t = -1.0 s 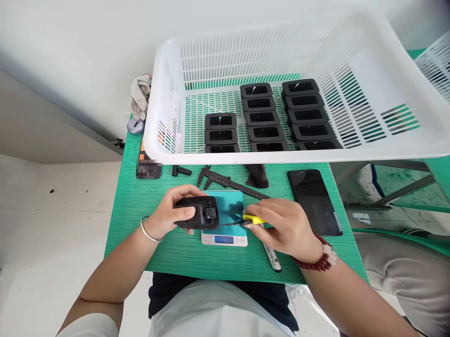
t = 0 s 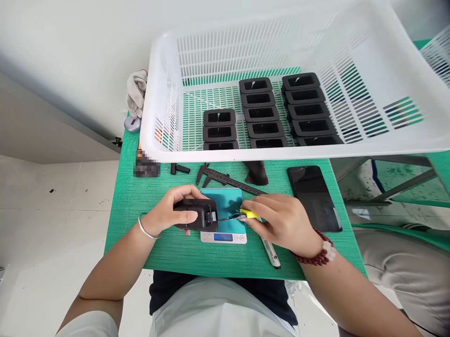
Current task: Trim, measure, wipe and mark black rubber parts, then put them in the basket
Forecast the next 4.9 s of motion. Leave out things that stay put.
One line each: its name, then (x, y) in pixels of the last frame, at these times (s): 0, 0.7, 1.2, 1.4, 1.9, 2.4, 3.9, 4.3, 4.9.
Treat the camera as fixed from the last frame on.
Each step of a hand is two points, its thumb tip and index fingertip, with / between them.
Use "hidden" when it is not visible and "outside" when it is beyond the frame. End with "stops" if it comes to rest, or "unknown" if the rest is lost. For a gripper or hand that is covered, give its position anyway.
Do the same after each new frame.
black rubber part: (197, 214) (193, 209) (193, 207) (194, 204) stops
yellow and black utility knife: (250, 215) (246, 215) (252, 199) (257, 199) (246, 211) (246, 206) (245, 209) (248, 204) (247, 211)
left hand: (199, 216)/(206, 204) (194, 210)/(202, 197) (194, 207)/(201, 195) (194, 200)/(200, 190) (195, 197)/(201, 189) (197, 199)/(201, 190) (198, 195)/(198, 188) (199, 198)/(199, 190) (197, 199)/(201, 191)
right hand: (242, 216)/(243, 209) (238, 217)/(240, 211) (242, 202)/(244, 197) (245, 201)/(246, 196) (239, 213)/(239, 207) (240, 206)/(242, 201) (240, 206)/(241, 201) (240, 204)/(242, 201) (241, 209)/(241, 206)

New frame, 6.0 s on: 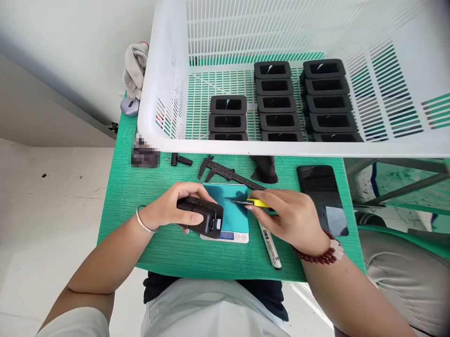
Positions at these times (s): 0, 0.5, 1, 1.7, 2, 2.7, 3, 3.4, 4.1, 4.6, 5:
black rubber part: (202, 216) (204, 199) (202, 189) (201, 190) (200, 189) (200, 190) (199, 188) (201, 190) stops
left hand: (205, 217)/(213, 205) (201, 212)/(200, 185) (197, 184)/(200, 177) (197, 184)/(197, 178) (195, 179)/(195, 178) (195, 178)/(193, 183) (195, 179)/(193, 180) (195, 179)/(194, 181) (196, 181)/(194, 183) (197, 183)/(195, 182) (196, 186)/(196, 182)

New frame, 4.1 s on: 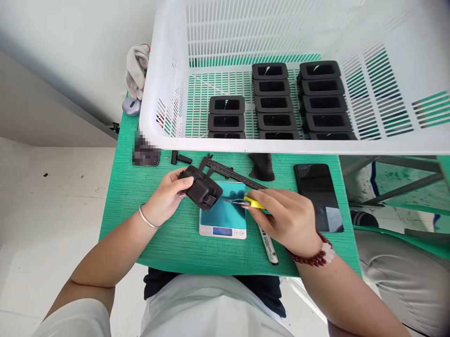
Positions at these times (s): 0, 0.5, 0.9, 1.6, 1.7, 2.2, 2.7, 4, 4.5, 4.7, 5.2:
black rubber part: (200, 188) (200, 188) (200, 189) (198, 188) (200, 188) (198, 199) (199, 194) (191, 188) (193, 190) (194, 195) (201, 218)
yellow and black utility knife: (255, 204) (258, 195) (256, 201) (254, 203) (254, 202) (252, 206) (245, 213) (246, 208) (247, 201) (244, 209) (246, 218)
left hand: (195, 178)/(193, 181) (195, 180)/(195, 180) (195, 182)/(195, 180) (192, 182)/(188, 186) (191, 182)/(188, 185) (192, 187)/(195, 189) (197, 179)/(200, 187) (191, 173)/(194, 178) (194, 174)/(194, 181) (197, 180)/(197, 186) (204, 204)/(208, 205)
right hand: (247, 199)/(248, 196) (246, 197)/(250, 193) (246, 200)/(247, 196) (247, 199)/(248, 195) (246, 199)/(247, 196) (244, 207)/(243, 201) (238, 211)/(238, 205) (237, 205)/(240, 202) (238, 203)/(241, 200) (236, 207)/(239, 203) (242, 214)/(241, 209)

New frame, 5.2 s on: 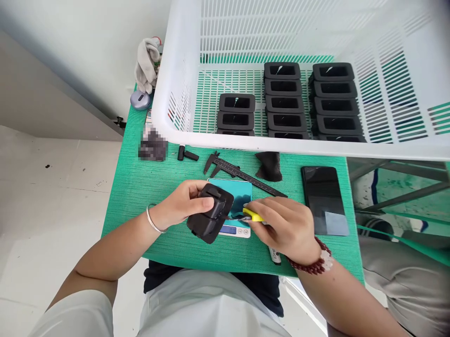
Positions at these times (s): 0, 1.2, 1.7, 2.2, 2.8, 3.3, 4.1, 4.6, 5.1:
black rubber part: (210, 213) (207, 211) (213, 203) (213, 187) (210, 188) stops
yellow and black utility knife: (253, 216) (270, 198) (260, 202) (266, 195) (267, 196) (261, 205) (266, 197) (257, 206) (258, 207)
left hand: (215, 200)/(216, 201) (212, 188)/(217, 200) (215, 197)/(223, 191) (213, 184)/(216, 180) (212, 188)/(215, 179) (202, 171)/(205, 177) stops
right hand: (249, 212)/(248, 207) (255, 199)/(256, 196) (250, 202)/(252, 198) (255, 195)/(257, 191) (255, 196)/(258, 193) (252, 202)/(255, 198) (252, 200)/(256, 196) (251, 204)/(250, 200) (252, 202)/(254, 198)

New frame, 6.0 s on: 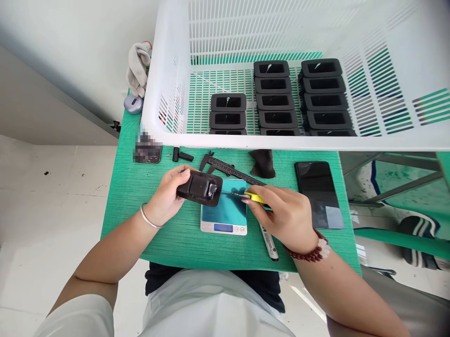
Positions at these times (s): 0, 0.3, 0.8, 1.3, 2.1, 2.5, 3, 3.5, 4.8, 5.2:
black rubber part: (200, 187) (201, 190) (202, 195) (201, 197) (202, 203) (200, 197) (201, 202) (205, 210) (202, 200) (201, 200)
yellow and black utility knife: (255, 198) (258, 197) (251, 206) (256, 202) (261, 194) (255, 203) (267, 194) (269, 184) (270, 186) (254, 201)
left hand: (192, 169)/(197, 177) (193, 171)/(199, 179) (194, 174)/(199, 182) (195, 175)/(200, 184) (198, 178)/(202, 186) (196, 176)/(202, 186) (196, 180)/(204, 189) (199, 180)/(206, 192) (194, 175)/(203, 184) (195, 177)/(204, 188)
right hand: (245, 198)/(246, 195) (246, 200)/(245, 195) (245, 205)/(245, 200) (245, 203)/(246, 199) (247, 200)/(248, 197) (246, 201)/(248, 197) (253, 193)/(254, 190) (252, 189)/(254, 186) (255, 187)/(256, 185) (243, 197)/(245, 194)

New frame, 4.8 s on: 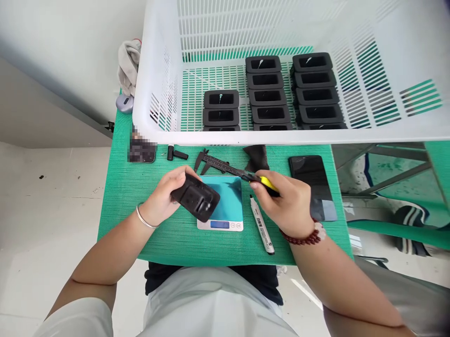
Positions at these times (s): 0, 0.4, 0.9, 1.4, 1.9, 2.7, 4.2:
yellow and black utility knife: (264, 182) (249, 197) (247, 199) (246, 204) (263, 182) (266, 185) (239, 206)
left hand: (187, 173)/(197, 182) (188, 174)/(199, 185) (185, 169)/(196, 179) (189, 172)/(199, 183) (181, 167)/(194, 179) (186, 170)/(199, 183) (189, 174)/(198, 171)
right hand: (249, 183)/(251, 181) (238, 194)/(240, 191) (237, 202)/(238, 198) (236, 203)/(237, 198) (252, 179)/(254, 178) (250, 182)/(251, 181) (231, 207)/(232, 202)

